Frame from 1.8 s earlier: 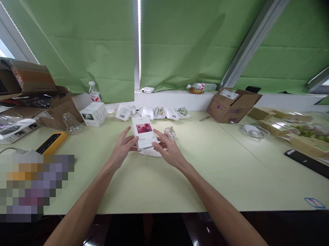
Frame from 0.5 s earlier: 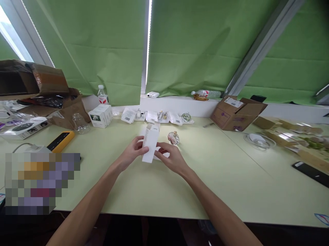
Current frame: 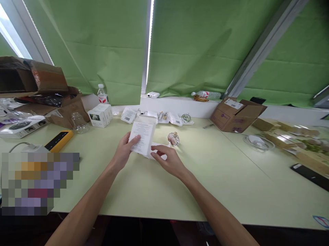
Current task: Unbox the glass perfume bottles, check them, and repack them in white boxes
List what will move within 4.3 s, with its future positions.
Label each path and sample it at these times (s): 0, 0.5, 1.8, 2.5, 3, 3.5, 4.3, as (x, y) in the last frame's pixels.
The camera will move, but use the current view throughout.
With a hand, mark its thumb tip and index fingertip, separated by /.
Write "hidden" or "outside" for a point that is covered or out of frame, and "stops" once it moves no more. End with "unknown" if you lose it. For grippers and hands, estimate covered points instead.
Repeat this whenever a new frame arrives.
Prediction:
white perfume carton with pink picture: (142, 135) (124, 132) (120, 141) stops
white folded cardboard insert: (153, 152) (149, 146) (153, 146) (152, 142) (149, 144) (148, 143) (146, 139)
left hand: (139, 137)/(141, 134) (124, 133)/(117, 127) (140, 142)/(139, 139) (148, 149)/(147, 152) (148, 152)/(148, 154) (142, 147)/(144, 146) (139, 140)/(140, 141)
right hand: (154, 154)/(150, 150) (158, 151)/(154, 147) (156, 157)/(156, 162) (154, 157)/(151, 160) (152, 159)/(149, 162) (154, 155)/(150, 157) (158, 151)/(158, 140)

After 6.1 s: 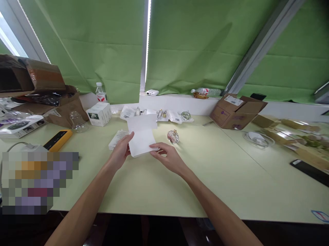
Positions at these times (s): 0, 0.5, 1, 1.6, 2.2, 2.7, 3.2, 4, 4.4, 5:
white folded cardboard insert: (142, 136) (142, 136) (142, 139) (143, 140) (143, 141) (142, 142) (142, 144) (142, 146) stops
right hand: (153, 153)/(149, 148) (153, 152)/(149, 148) (153, 152)/(150, 148) (153, 152)/(150, 150) (153, 152)/(150, 150) (153, 153)/(149, 152) stops

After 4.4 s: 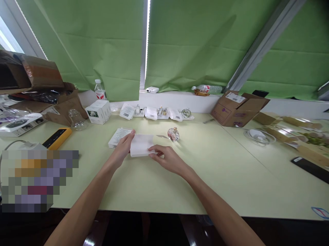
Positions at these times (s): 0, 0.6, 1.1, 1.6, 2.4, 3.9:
white folded cardboard insert: (142, 145) (142, 145) (142, 145) (143, 145) (147, 143) (151, 141)
left hand: (135, 134)/(138, 137) (136, 134)/(138, 138) (136, 134)/(138, 138) (136, 134)/(139, 138) (138, 136)/(141, 138) (146, 143)/(145, 138)
right hand: (153, 155)/(149, 152) (153, 156)/(149, 152) (153, 156)/(149, 152) (153, 156)/(149, 152) (154, 150)/(152, 146) (158, 143)/(155, 145)

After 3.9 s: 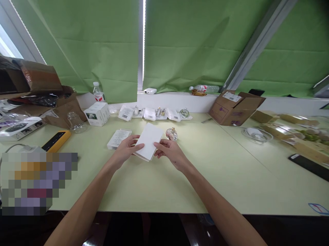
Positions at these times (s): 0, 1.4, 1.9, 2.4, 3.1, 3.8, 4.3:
white perfume carton with pink picture: (119, 139) (129, 136) (130, 133) (128, 133) (131, 136) stops
left hand: (144, 144)/(143, 139) (131, 140)/(122, 131) (126, 131)/(134, 128) (125, 129)/(132, 130) (128, 135)/(128, 131) (127, 136)/(125, 128) (126, 133)/(126, 132)

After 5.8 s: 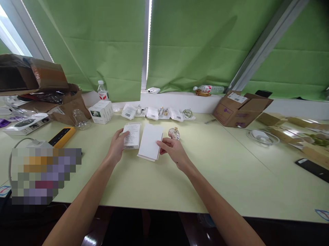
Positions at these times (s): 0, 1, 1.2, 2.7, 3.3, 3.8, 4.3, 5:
white perfume carton with pink picture: (132, 136) (132, 137) (132, 137) (133, 139) (133, 140) (132, 137) (132, 138) (138, 146)
white folded cardboard insert: (151, 142) (150, 143) (150, 143) (150, 145) (150, 145) (152, 142) (156, 138) (163, 128)
left hand: (130, 133)/(127, 129) (130, 133)/(126, 128) (131, 134)/(127, 128) (131, 135)/(128, 127) (131, 136)/(128, 128) (130, 135)/(125, 126) (130, 135)/(129, 131) (139, 137)/(137, 130)
right hand: (159, 142)/(157, 145) (159, 142)/(157, 146) (159, 143)/(157, 147) (158, 144)/(157, 148) (158, 143)/(157, 148) (160, 142)/(159, 145) (164, 138)/(162, 140) (169, 134)/(166, 132)

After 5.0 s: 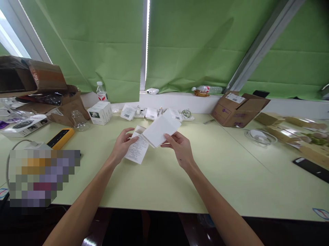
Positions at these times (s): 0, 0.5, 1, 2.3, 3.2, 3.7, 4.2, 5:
white perfume carton with pink picture: (137, 147) (139, 154) (139, 158) stops
left hand: (138, 137)/(136, 130) (141, 143)/(143, 134) (145, 145)/(146, 141) (145, 143)/(141, 135) (143, 140)/(141, 136) stops
right hand: (168, 135)/(165, 133) (168, 134)/(168, 131) (165, 137)/(164, 133) (164, 138)/(163, 137) stops

